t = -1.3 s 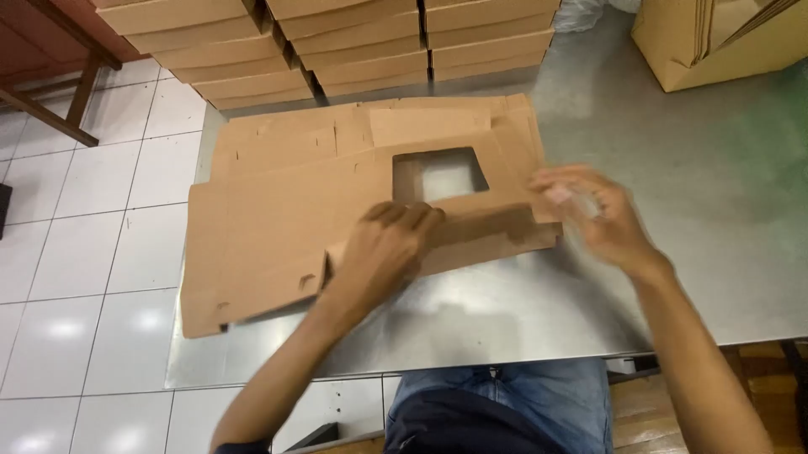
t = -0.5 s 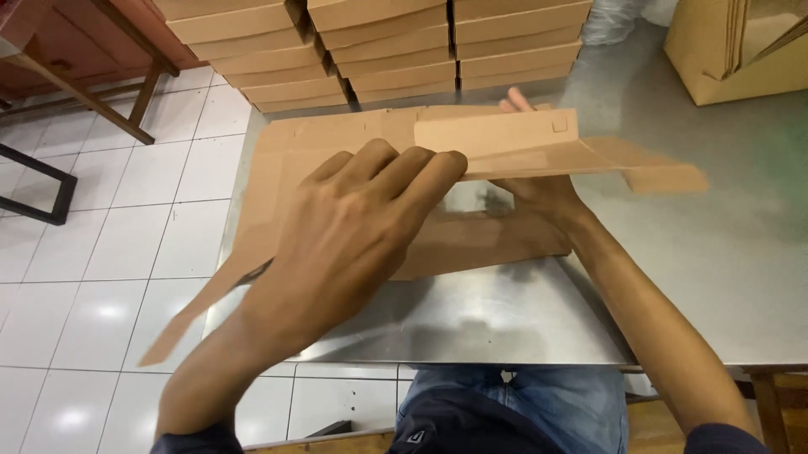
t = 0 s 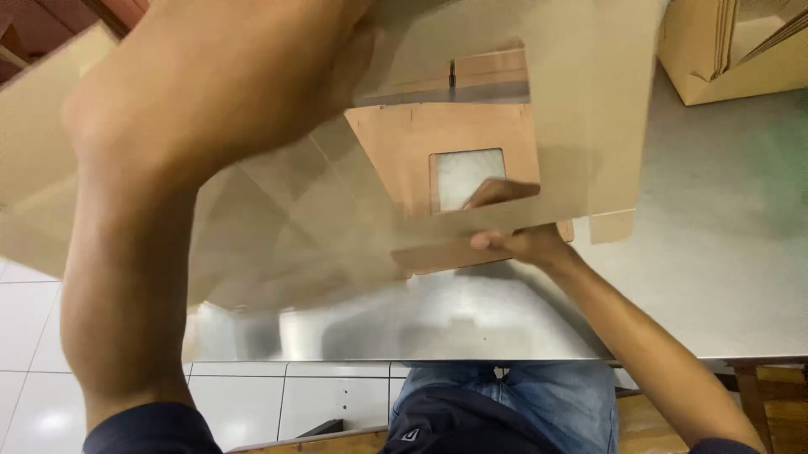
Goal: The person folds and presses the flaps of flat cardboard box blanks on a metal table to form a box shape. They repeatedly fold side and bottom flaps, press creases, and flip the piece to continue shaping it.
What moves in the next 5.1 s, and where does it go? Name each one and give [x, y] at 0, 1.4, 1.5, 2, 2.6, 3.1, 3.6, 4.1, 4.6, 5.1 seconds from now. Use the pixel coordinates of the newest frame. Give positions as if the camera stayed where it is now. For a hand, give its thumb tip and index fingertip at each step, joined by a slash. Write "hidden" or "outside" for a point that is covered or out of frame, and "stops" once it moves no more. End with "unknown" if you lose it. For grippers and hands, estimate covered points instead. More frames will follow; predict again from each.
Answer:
flat cardboard box blank with window: [347, 170] [406, 202] [406, 202] [405, 197] [419, 193] [422, 189] [450, 180] stops
left hand: [331, 37]/[304, 38] [456, 162]/[460, 148] [457, 165]/[460, 150] [446, 155]/[443, 116] [440, 139]/[448, 121] [439, 140]/[432, 113] [447, 287]/[447, 197] [452, 268]/[453, 221] [436, 219]/[432, 183] [438, 218]/[435, 192]
right hand: [469, 240]/[472, 217] [489, 231]/[503, 233] [483, 222]/[503, 221] [481, 216]/[486, 206] [490, 255]/[499, 245] [454, 269]/[443, 225] [483, 221]/[477, 213] [483, 200]/[481, 202] [484, 204]/[478, 184] [459, 234]/[468, 171]

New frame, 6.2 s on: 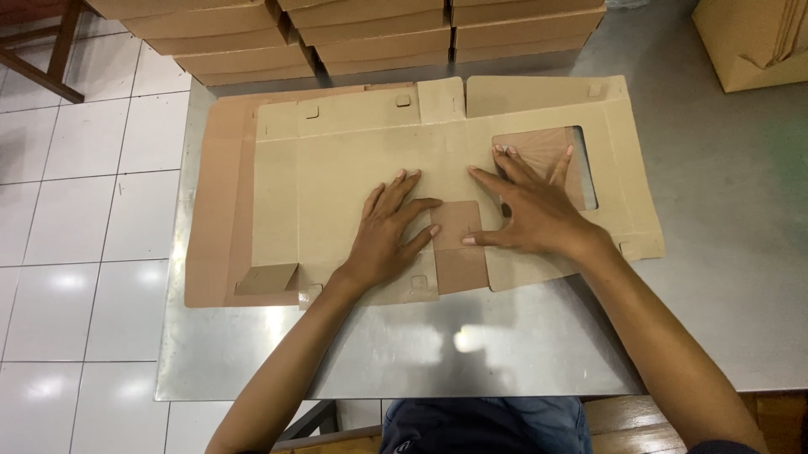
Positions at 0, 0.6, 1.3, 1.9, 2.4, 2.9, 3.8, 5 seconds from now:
flat cardboard box blank with window: [448, 187] [447, 187] [449, 188] [448, 188] [449, 189] [454, 225] stops
left hand: [437, 228]/[440, 204] [437, 227]/[440, 203] [438, 227]/[441, 203] [437, 227]/[440, 204] [438, 228]/[441, 203] [445, 258]/[441, 240] [448, 190]/[453, 110] [465, 227]/[456, 190]
right hand: [467, 243]/[471, 170] [474, 236]/[479, 170] [435, 249]/[471, 164] [472, 241]/[477, 168] [462, 242]/[476, 170] [470, 215]/[494, 205] [481, 230]/[487, 171] [459, 158]/[481, 143]

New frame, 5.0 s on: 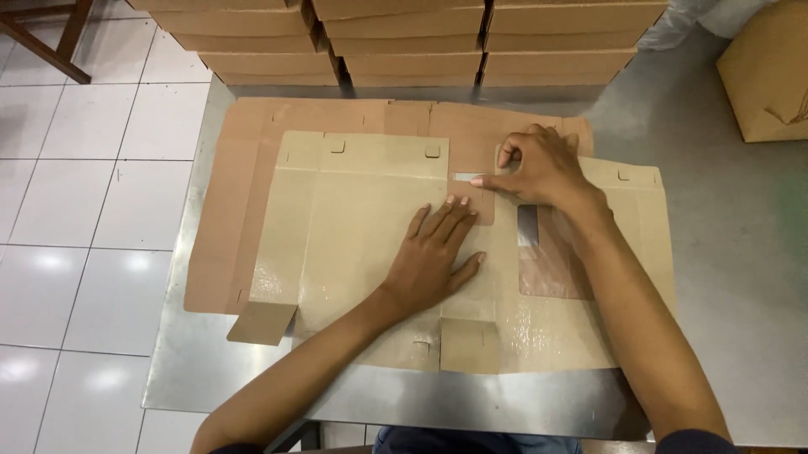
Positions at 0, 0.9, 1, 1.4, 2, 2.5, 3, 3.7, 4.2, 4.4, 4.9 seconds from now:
left hand: [483, 255]/[476, 216] [484, 257]/[477, 218] [484, 256]/[477, 217] [484, 255]/[477, 216] [484, 255]/[477, 217] [484, 256]/[477, 216] [483, 256]/[477, 217] [483, 255]/[477, 216] [483, 254]/[476, 216] [482, 255]/[478, 215] [475, 258]/[463, 203]
right hand: [481, 184]/[504, 171] [464, 186]/[489, 147] [467, 186]/[489, 146] [489, 188]/[489, 146] [479, 187]/[488, 145] [456, 183]/[486, 144] [479, 193]/[485, 145] [487, 188]/[486, 145] [468, 188]/[479, 143] [454, 188]/[479, 143] [487, 326]/[479, 261]

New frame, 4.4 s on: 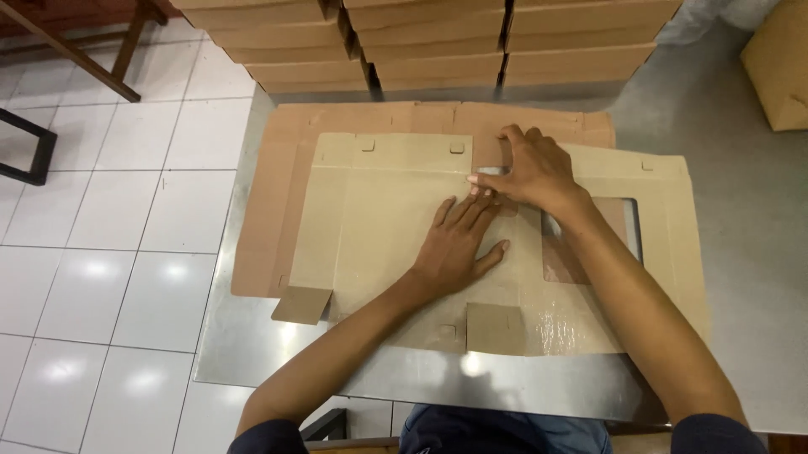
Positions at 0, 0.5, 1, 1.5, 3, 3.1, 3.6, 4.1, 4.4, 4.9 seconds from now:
flat cardboard box blank with window: [490, 242] [493, 243] [495, 248] [510, 228] [504, 261] [507, 255] [505, 231] stops
left hand: [505, 243]/[501, 206] [499, 245]/[487, 194] [485, 203]/[489, 166] [526, 134]/[508, 143] [489, 317]/[492, 310] [494, 315]/[498, 297] [511, 274]/[518, 251] [509, 267]/[515, 217] stops
right hand: [477, 181]/[501, 138] [512, 304]/[503, 245] [507, 366]/[494, 337] [520, 352]/[502, 336] [506, 430]/[486, 386] [528, 385]/[507, 355] [540, 284]/[529, 238] [534, 291]/[516, 206] [533, 294]/[516, 203] [509, 297]/[510, 202]

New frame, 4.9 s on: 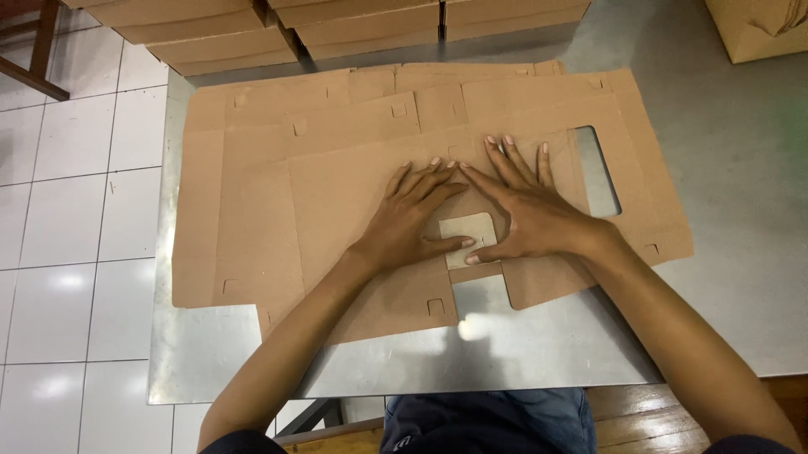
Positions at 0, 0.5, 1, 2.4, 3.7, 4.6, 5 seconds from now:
right hand: [469, 271]/[462, 168] [449, 270]/[461, 167] [464, 270]/[466, 171] [463, 263]/[469, 174] [479, 259]/[475, 175] [443, 266]/[464, 171] [468, 267]/[467, 177]

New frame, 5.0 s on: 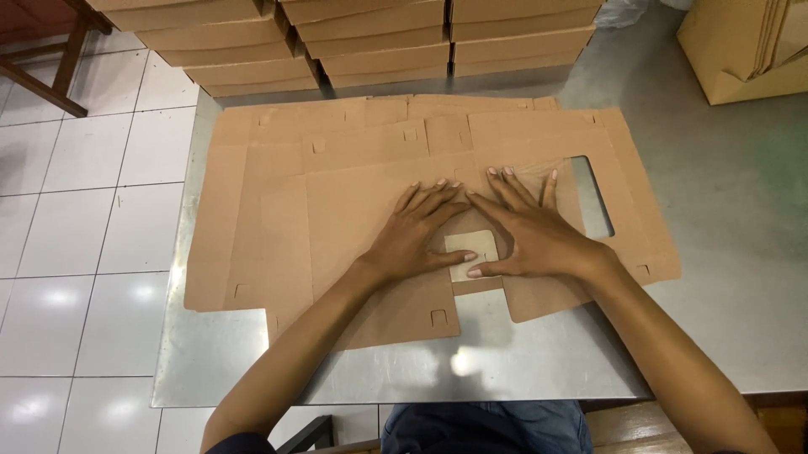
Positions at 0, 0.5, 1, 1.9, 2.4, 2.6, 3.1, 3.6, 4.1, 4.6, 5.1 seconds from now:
flat cardboard box blank with window: [460, 216] [470, 249] [470, 251] [470, 251] [466, 255] stops
left hand: [472, 259]/[470, 207] [473, 293]/[480, 241] [459, 217]/[465, 158] [476, 239]/[473, 181] [470, 254]/[468, 220] stops
right hand: [470, 279]/[471, 196] [485, 270]/[488, 218] [494, 239]/[490, 201] [497, 213]/[492, 188] [478, 189]/[488, 184] [456, 181]/[487, 178] [481, 196]/[486, 178] [459, 196]/[482, 177] [488, 190]/[486, 175] [462, 189]/[483, 171] [458, 189]/[482, 172]

